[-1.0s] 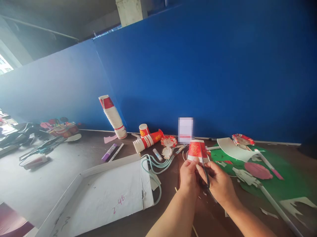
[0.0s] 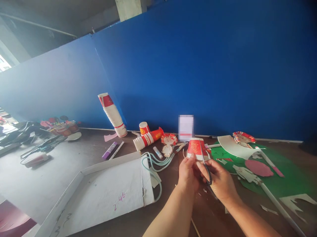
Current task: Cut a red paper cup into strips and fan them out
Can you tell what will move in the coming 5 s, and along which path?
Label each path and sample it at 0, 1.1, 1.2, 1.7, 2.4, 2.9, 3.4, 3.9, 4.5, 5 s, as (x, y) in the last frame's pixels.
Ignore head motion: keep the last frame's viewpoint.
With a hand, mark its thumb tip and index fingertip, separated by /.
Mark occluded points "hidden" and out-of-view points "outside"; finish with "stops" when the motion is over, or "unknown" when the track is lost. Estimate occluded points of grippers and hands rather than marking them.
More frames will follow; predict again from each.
red and white paper cup: (197, 148) (193, 147) (193, 147) (193, 148) (191, 145) (191, 146) (188, 144) (186, 142) (182, 142) (183, 142)
black-handled scissors: (205, 165) (206, 164) (206, 164) (205, 164) (199, 170) (198, 170) (199, 169) (199, 169) (199, 171) (196, 173)
left hand: (194, 152)/(197, 159) (189, 150)/(189, 155) (189, 150)/(190, 156) (191, 151)/(190, 157) (191, 151)/(189, 158) (191, 152)/(190, 157) (189, 150)/(188, 155) (192, 152)/(193, 156) (187, 150)/(187, 154) (183, 148)/(183, 152)
right hand: (197, 165)/(200, 169) (198, 163)/(203, 169) (199, 163)/(203, 169) (198, 165)/(203, 167) (194, 172)/(194, 170) (194, 172)/(194, 171) (194, 172)/(193, 167) (195, 175)/(193, 168) (194, 173)/(192, 168) (191, 176)/(188, 170)

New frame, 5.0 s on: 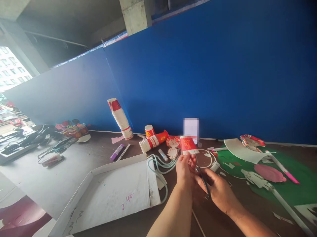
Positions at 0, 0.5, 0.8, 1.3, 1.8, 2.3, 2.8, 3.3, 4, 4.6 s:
red and white paper cup: (188, 145) (195, 147) (195, 148) (196, 148) (200, 150) (204, 151) (206, 152) (205, 152) (202, 151) (197, 149)
black-handled scissors: (202, 176) (204, 172) (205, 171) (205, 172) (209, 172) (212, 171) (212, 170) (212, 169) (212, 168) (209, 169)
left hand: (189, 151)/(188, 154) (195, 153)/(194, 158) (195, 153)/(193, 157) (196, 154)/(195, 160) (199, 156)/(198, 163) (204, 158)/(203, 163) (205, 158)/(202, 164) (205, 159)/(202, 164) (196, 154)/(194, 160) (195, 153)/(193, 157)
right hand: (197, 179)/(194, 173) (199, 174)/(199, 174) (199, 174)/(201, 176) (199, 174)/(201, 174) (202, 171)/(207, 176) (203, 169)/(205, 169) (203, 168)/(205, 170) (203, 167)/(205, 169) (205, 166)/(208, 172) (201, 168)/(204, 174)

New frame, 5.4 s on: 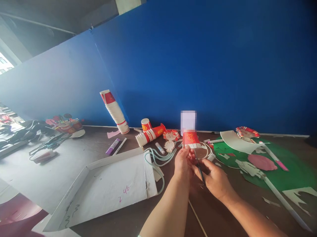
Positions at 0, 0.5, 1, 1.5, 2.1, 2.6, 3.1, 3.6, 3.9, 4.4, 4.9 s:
red and white paper cup: (191, 139) (192, 140) (192, 140) (197, 142) (201, 144) stops
black-handled scissors: (199, 165) (201, 165) (201, 164) (204, 163) (206, 160) (207, 160) (207, 160) (208, 160) stops
left hand: (188, 145)/(189, 149) (191, 145)/(191, 149) (191, 145)/(190, 148) (194, 147)/(193, 156) (198, 149)/(197, 155) (199, 149)/(197, 156) (198, 149)/(196, 156) (200, 149)/(198, 156) (200, 150)/(198, 154) (197, 149)/(201, 157) (198, 149)/(197, 155)
right hand: (195, 168)/(194, 164) (195, 166)/(196, 165) (195, 166)/(198, 168) (198, 163)/(199, 165) (199, 161)/(200, 160) (200, 160)/(201, 163) (200, 160)/(201, 162) (200, 159)/(204, 164) (200, 159)/(203, 163) (199, 159)/(203, 163) (201, 157)/(207, 168)

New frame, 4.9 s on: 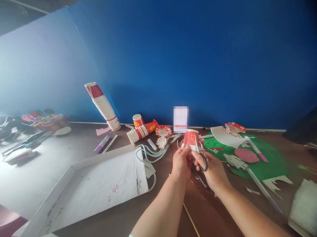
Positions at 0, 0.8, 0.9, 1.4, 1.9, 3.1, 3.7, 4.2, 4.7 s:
red and white paper cup: (191, 140) (191, 139) (191, 139) (181, 135) (184, 136) (189, 138) (190, 138) (191, 138) (193, 138)
black-handled scissors: (200, 153) (200, 152) (200, 152) (192, 159) (192, 160) (195, 158) (195, 156) (198, 155) (197, 154)
left hand: (189, 145)/(188, 151) (188, 146)/(187, 147) (189, 146)/(188, 148) (181, 140)/(180, 147) (184, 142)/(184, 146) (190, 144)/(188, 151) (189, 144)/(188, 152) (192, 145)/(190, 151) (193, 146)/(191, 151)
right hand: (192, 152)/(197, 163) (194, 152)/(196, 158) (193, 152)/(196, 157) (185, 161)/(187, 162) (187, 161)/(189, 162) (189, 158)/(192, 161) (189, 158)/(193, 162) (191, 157)/(193, 158) (191, 155)/(193, 158)

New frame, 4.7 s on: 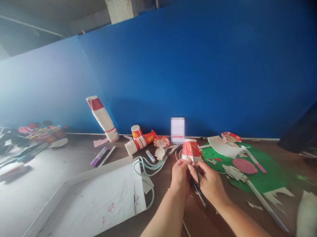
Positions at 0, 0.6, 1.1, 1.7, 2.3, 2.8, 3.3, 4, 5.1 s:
red and white paper cup: (191, 149) (192, 151) (192, 150) (188, 150) (189, 150) (188, 150) (179, 146) (180, 147) (183, 149)
black-handled scissors: (196, 167) (198, 166) (197, 165) (198, 165) (198, 164) (197, 165) (189, 171) (191, 172) (194, 170)
left hand: (191, 158)/(190, 163) (192, 158)/(190, 164) (181, 152)/(191, 160) (187, 155)/(186, 160) (189, 155)/(188, 160) (189, 156)/(188, 160) (181, 152)/(181, 157) (183, 153)/(183, 158) (187, 155)/(188, 160)
right hand: (189, 168)/(192, 171) (190, 166)/(193, 171) (190, 165)/(192, 170) (190, 165)/(192, 171) (190, 165)/(194, 172) (189, 165)/(192, 171) (184, 176)/(182, 171) (186, 174)/(186, 172) (187, 172)/(187, 170)

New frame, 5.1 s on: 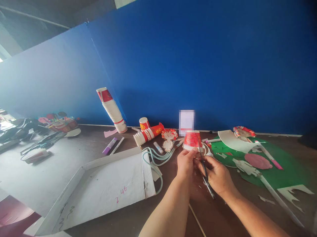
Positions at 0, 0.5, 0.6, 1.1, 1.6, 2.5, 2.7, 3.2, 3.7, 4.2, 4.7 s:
red and white paper cup: (193, 141) (193, 143) (193, 143) (197, 143) (197, 143) (184, 139) (185, 139) (201, 146) stops
black-handled scissors: (203, 162) (203, 161) (203, 161) (205, 160) (205, 159) (210, 156) (210, 154) (219, 152) stops
left hand: (197, 147)/(197, 152) (198, 148)/(197, 153) (197, 148)/(197, 153) (201, 150)/(200, 154) (200, 149)/(199, 153) (190, 144)/(190, 151) (190, 145)/(190, 152) (203, 150)/(202, 158) (212, 155)/(208, 160) (207, 154)/(203, 156) (203, 152)/(200, 156)
right hand: (196, 163)/(196, 161) (196, 162)/(200, 167) (196, 162)/(200, 167) (199, 160)/(200, 163) (198, 160)/(200, 162) (204, 159)/(209, 153) (204, 159)/(208, 155) (210, 152)/(208, 149) (210, 154)/(212, 147) (212, 153)/(209, 148) (211, 153)/(207, 148)

